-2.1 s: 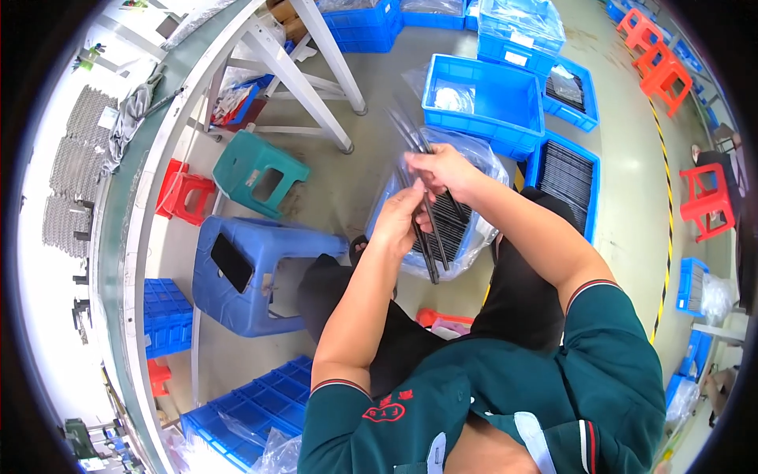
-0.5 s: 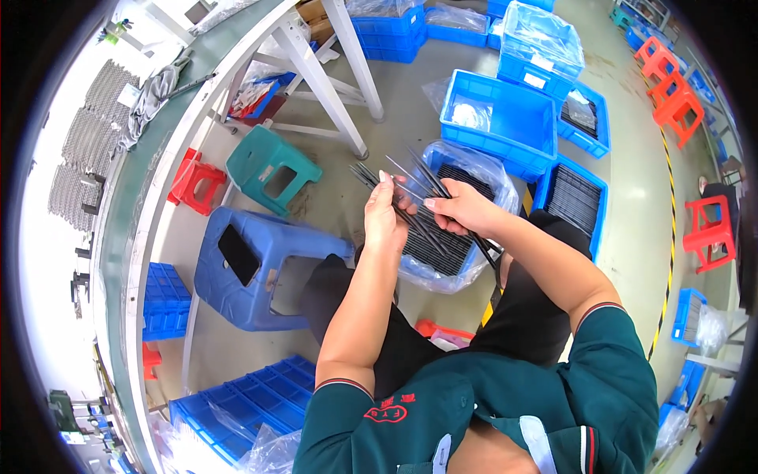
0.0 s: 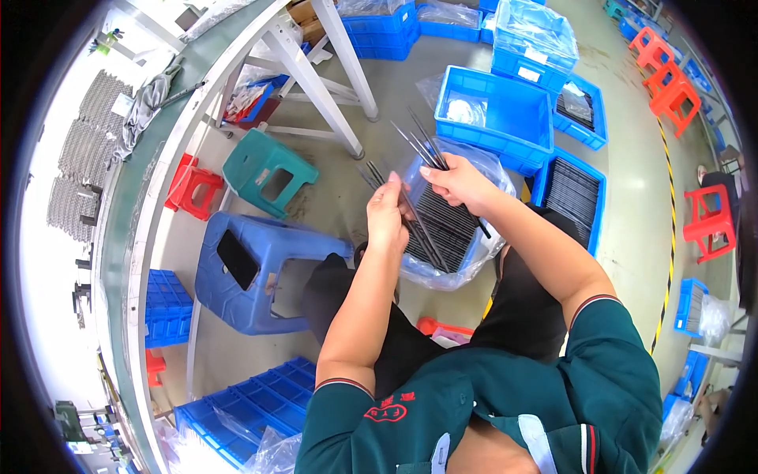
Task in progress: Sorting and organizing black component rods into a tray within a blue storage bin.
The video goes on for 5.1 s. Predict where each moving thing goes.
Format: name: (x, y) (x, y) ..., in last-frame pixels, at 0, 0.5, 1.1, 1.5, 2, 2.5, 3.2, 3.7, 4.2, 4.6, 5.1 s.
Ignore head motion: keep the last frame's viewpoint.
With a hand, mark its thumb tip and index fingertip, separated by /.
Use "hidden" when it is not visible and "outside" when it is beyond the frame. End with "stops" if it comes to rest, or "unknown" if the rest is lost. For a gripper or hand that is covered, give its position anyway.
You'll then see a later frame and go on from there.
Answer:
bundle of thin black rods: (411, 217) (428, 245) (415, 228) (383, 214) (397, 217) (407, 219) (416, 231) (396, 219) (388, 212) (414, 220) (416, 231)
small metal ring gauge: hidden (440, 222) (413, 194) (358, 180) hidden hidden (416, 202) hidden hidden hidden hidden
left hand: (393, 174)/(405, 190) (433, 206)/(440, 230) (400, 186)/(415, 204) (347, 176)/(366, 181) (370, 174)/(387, 184) (389, 176)/(402, 193) (409, 191)/(421, 211) (377, 180)/(392, 194) (359, 175)/(379, 182) (400, 176)/(412, 193) (403, 180)/(412, 195)
right hand: (421, 171)/(430, 178) (481, 96)/(483, 110) (407, 173)/(419, 188) (420, 199)/(421, 200) (416, 202)/(412, 200) (420, 167)/(418, 176) (425, 145)/(434, 162) (409, 173)/(415, 187) (416, 205)/(419, 204) (410, 187)/(415, 193) (406, 170)/(415, 179)

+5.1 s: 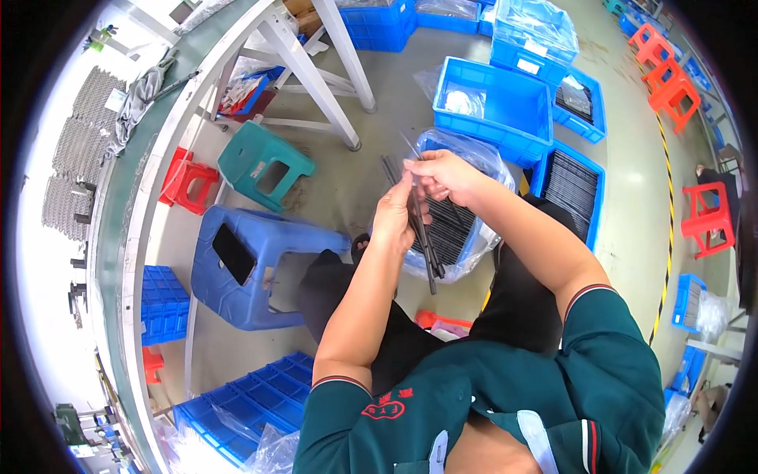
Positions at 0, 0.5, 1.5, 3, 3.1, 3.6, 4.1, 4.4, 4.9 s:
bundle of thin black rods: (417, 223) (420, 223) (394, 207) (425, 228) (428, 230) (425, 224) (456, 143) (429, 184) (435, 229)
small metal ring gauge: hidden hidden (377, 175) hidden (436, 201) (397, 187) (355, 173) (342, 187) (331, 200)
left hand: (403, 171)/(413, 186) (416, 177)/(424, 194) (365, 170)/(385, 182) (426, 184)/(433, 201) (429, 189)/(435, 207) (414, 182)/(429, 201) (343, 169)/(361, 181) (325, 184)/(348, 196) (314, 191)/(341, 212)
right hand: (407, 161)/(416, 170) (417, 139)/(423, 154) (415, 169)/(405, 173) (438, 113)/(440, 129) (468, 90)/(467, 104) (404, 175)/(412, 184) (442, 104)/(448, 120) (409, 184)/(422, 184) (423, 228)/(430, 220)

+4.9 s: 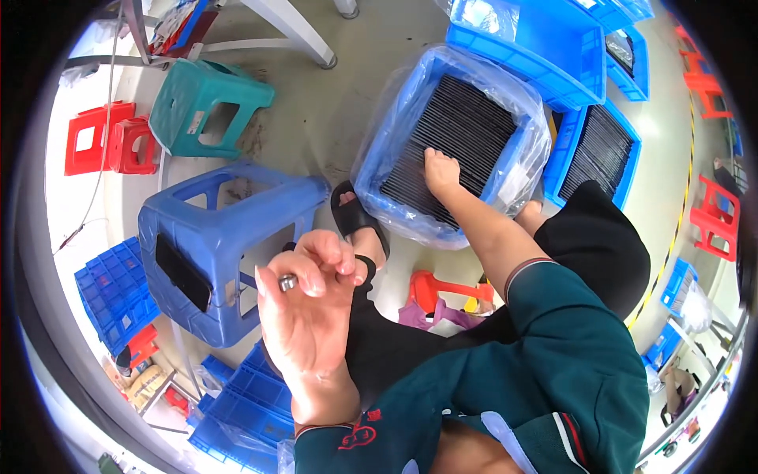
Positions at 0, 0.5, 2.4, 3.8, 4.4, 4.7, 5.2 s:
small metal ring gauge: (287, 282) (277, 305) (285, 303) (329, 262) (395, 189) (413, 166) (407, 151)
left hand: (249, 271)/(310, 300) (240, 289)/(306, 320) (247, 290)/(311, 318) (287, 252)/(344, 282) (378, 177)/(408, 211) (402, 149)/(421, 178) (395, 138)/(412, 160)
right hand: (419, 169)/(428, 160) (439, 171)/(440, 164) (447, 179)/(445, 169) (481, 112)/(479, 110) (602, 134)/(604, 128) (603, 201)/(605, 191) (598, 169)/(601, 162)

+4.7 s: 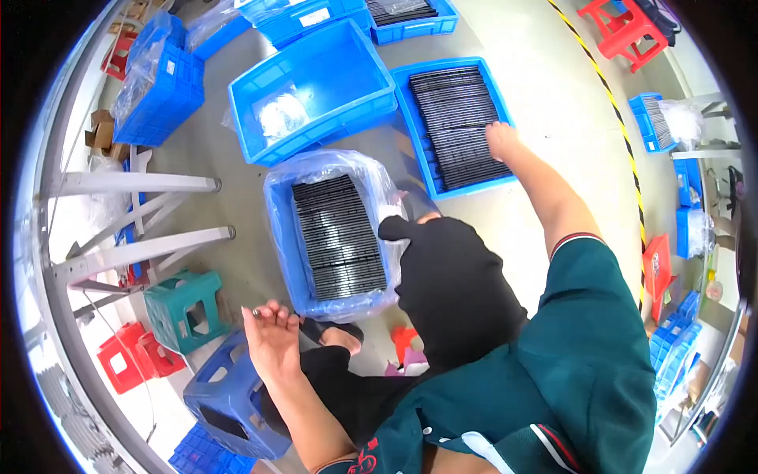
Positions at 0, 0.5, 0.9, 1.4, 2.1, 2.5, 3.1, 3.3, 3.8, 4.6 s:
bundle of thin black rods: hidden (464, 126) (469, 116) (470, 133) (259, 321) (264, 329) (231, 290) (234, 288) (253, 236) (272, 329)
small metal ring gauge: (256, 313) (268, 292) (275, 278) (265, 303) (208, 355) (212, 354) (238, 352) (247, 351) (272, 349) (217, 355)
left hand: (244, 309)/(265, 315) (257, 290)/(274, 295) (262, 279)/(280, 282) (253, 299)/(271, 303) (202, 361)/(213, 347) (208, 358)/(220, 349) (225, 344)/(243, 339) (253, 335)/(277, 333) (264, 348)/(286, 346) (208, 360)/(218, 350)
right hand: (500, 146)/(496, 136) (479, 121)/(477, 112) (473, 109)/(475, 108) (479, 147)/(483, 147) (284, 333)/(296, 327) (281, 347)/(291, 345) (246, 316)/(255, 312) (235, 316)/(246, 313) (218, 240)/(241, 245) (280, 348)/(286, 340)

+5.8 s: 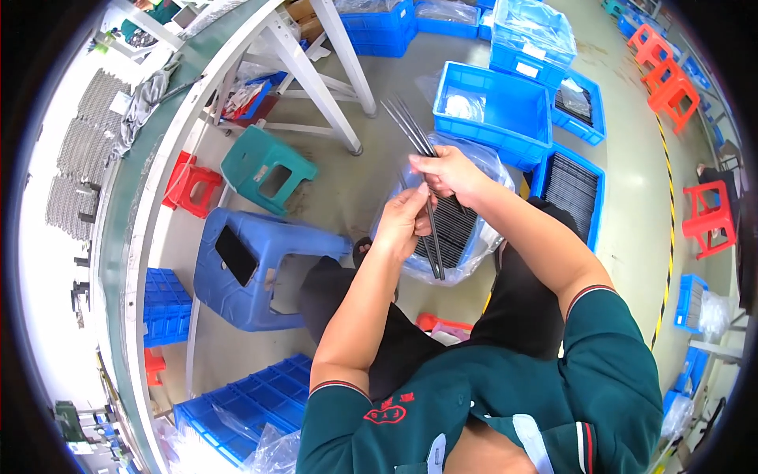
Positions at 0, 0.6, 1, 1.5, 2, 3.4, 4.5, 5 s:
bundle of thin black rods: (426, 160) (418, 200) (386, 209) (388, 210) (410, 212) (379, 208) (424, 226) (419, 227)
small metal ring gauge: hidden (429, 206) hidden hidden hidden (351, 175) hidden (420, 198)
left hand: (423, 185)/(430, 204) (422, 195)/(431, 212) (355, 174)/(370, 183) (355, 169)/(371, 177) (399, 176)/(409, 191) (339, 173)/(358, 177) (435, 195)/(438, 215) (407, 187)/(419, 205)
right hand: (414, 152)/(419, 165) (400, 170)/(414, 185) (416, 176)/(420, 182) (413, 195)/(419, 197) (412, 161)/(418, 173) (418, 198)/(415, 198) (443, 116)/(449, 130) (395, 179)/(415, 186)

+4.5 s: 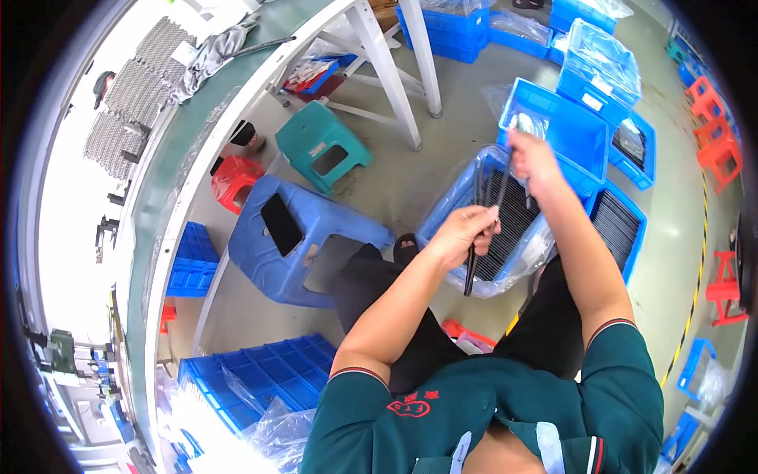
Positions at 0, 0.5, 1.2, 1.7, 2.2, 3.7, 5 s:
bundle of thin black rods: (475, 235) (471, 235) (431, 202) (459, 210) (453, 201) (489, 176) (477, 255)
small metal ring gauge: hidden (479, 206) (414, 170) hidden hidden (399, 182) (392, 196)
left hand: (493, 207)/(491, 227) (469, 193)/(476, 213) (403, 166)/(422, 172) (442, 170)/(453, 185) (453, 166)/(462, 183) (392, 171)/(407, 187) (376, 185)/(398, 209)
right hand: (511, 132)/(514, 146) (456, 183)/(474, 194) (475, 210)/(466, 204) (465, 195)/(458, 184) (463, 161)/(461, 177) (482, 150)/(482, 162) (478, 249)/(478, 248)

